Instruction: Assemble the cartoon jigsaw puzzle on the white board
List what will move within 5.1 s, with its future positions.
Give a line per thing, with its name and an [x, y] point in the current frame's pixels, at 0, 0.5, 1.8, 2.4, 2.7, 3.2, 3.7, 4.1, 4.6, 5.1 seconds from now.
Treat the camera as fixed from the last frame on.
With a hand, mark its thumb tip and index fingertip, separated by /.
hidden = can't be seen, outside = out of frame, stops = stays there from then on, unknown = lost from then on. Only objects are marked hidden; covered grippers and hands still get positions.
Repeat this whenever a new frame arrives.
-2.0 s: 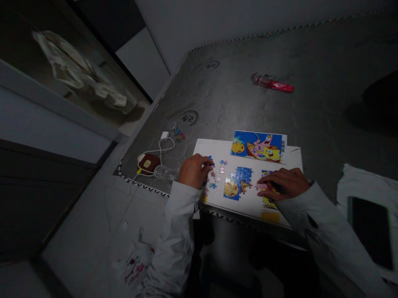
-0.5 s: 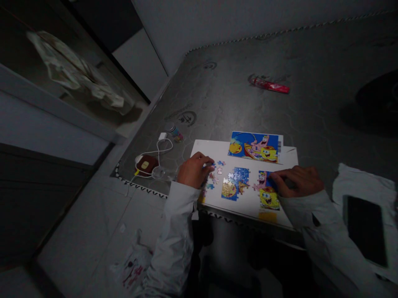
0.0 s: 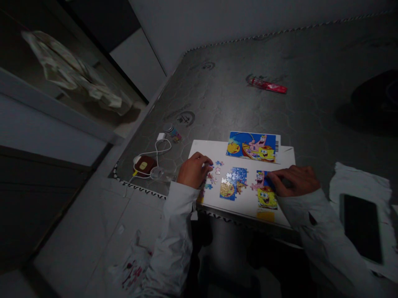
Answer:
blue and pink jigsaw piece: [211, 168] [210, 168] [249, 178] [248, 178] [248, 178] [247, 178] hidden hidden hidden hidden
left hand: [208, 168]/[211, 166] [207, 169]/[212, 167] [244, 181]/[244, 172] [242, 181]/[242, 173] [241, 182]/[241, 173] [241, 181]/[241, 172] [241, 182]/[241, 172] [233, 177]/[235, 170] [249, 182]/[249, 177] [245, 181]/[246, 176]
right hand: [268, 173]/[269, 178] [268, 172]/[270, 179] [251, 176]/[256, 180] [249, 176]/[256, 180] [249, 173]/[257, 178] [246, 174]/[258, 181] [258, 171]/[263, 173] [263, 171]/[267, 175] [250, 188]/[255, 180] [248, 183]/[252, 181]

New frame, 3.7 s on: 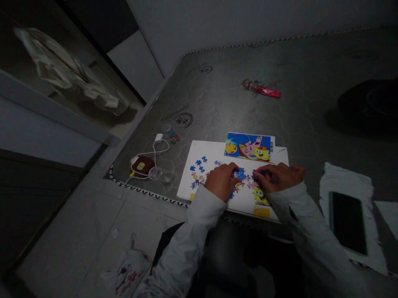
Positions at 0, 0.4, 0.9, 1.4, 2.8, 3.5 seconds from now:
left hand: [239, 181]/[238, 172] [231, 176]/[233, 169] [246, 181]/[246, 176] [242, 180]/[243, 175] [191, 164]/[193, 161] [210, 161]/[212, 154]
right hand: [255, 171]/[259, 173] [259, 170]/[263, 174] [247, 187]/[251, 179] [245, 182]/[249, 181] [268, 173]/[268, 181] [273, 163]/[270, 168]

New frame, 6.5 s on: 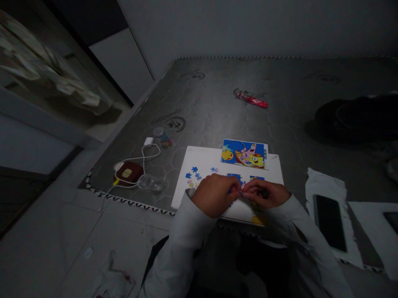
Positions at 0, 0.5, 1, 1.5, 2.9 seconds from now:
blue patterned jigsaw piece: [241, 191] [230, 204] [231, 201] [231, 192] [245, 187]
left hand: [236, 195]/[239, 193] [220, 206]/[225, 206] [223, 204]/[226, 203] [227, 197]/[229, 187] [248, 196]/[238, 189]
right hand: [240, 191]/[241, 191] [231, 205]/[232, 204] [229, 202]/[228, 208] [237, 190]/[236, 190] [242, 185]/[240, 185]

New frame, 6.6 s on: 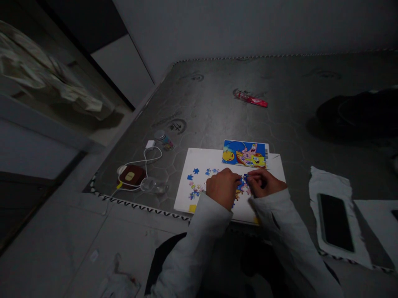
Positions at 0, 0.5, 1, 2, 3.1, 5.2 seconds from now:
left hand: [239, 183]/[239, 181] [239, 182]/[238, 179] [239, 182]/[238, 179] [240, 185]/[240, 182] [240, 183]/[242, 175] [198, 182]/[201, 180]

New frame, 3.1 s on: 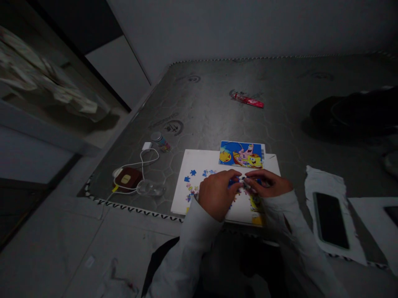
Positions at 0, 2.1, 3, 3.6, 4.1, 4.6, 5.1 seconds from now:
blue jigsaw piece: hidden [198, 182] [223, 175] stops
left hand: [238, 184]/[239, 176] [196, 183]/[198, 181] [220, 175]/[222, 174] [222, 177]/[222, 176] [219, 177]/[221, 176] [199, 171]/[201, 169] [203, 177]/[206, 173]
right hand: [246, 176]/[247, 175] [243, 171]/[245, 169] [235, 183]/[233, 183] [232, 188]/[228, 183] [232, 188]/[228, 183] [246, 175]/[245, 173] [250, 175]/[248, 173]

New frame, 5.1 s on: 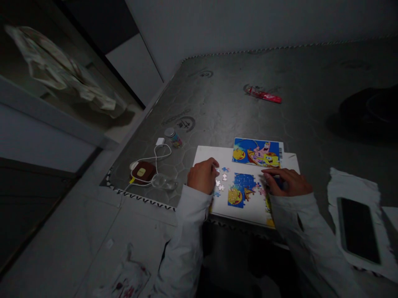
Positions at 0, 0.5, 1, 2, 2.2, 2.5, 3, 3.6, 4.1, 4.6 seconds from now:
blue jigsaw piece: [217, 169] [233, 173] [263, 177] [254, 177] stops
left hand: [215, 174]/[218, 170] [230, 170]/[232, 168] [259, 179]/[260, 180] [249, 180]/[249, 178] [249, 180]/[249, 178] [246, 179]/[247, 176] [195, 174]/[196, 168] [194, 175]/[194, 169] [191, 174]/[192, 168] [193, 172]/[195, 169]
right hand: [265, 174]/[262, 172] [259, 178]/[257, 176] [262, 176]/[260, 175] [256, 176]/[256, 176] [260, 174]/[257, 172] [260, 174]/[260, 170] [272, 174]/[274, 172] [271, 185]/[270, 177] [272, 182]/[271, 177] [278, 178]/[275, 172]

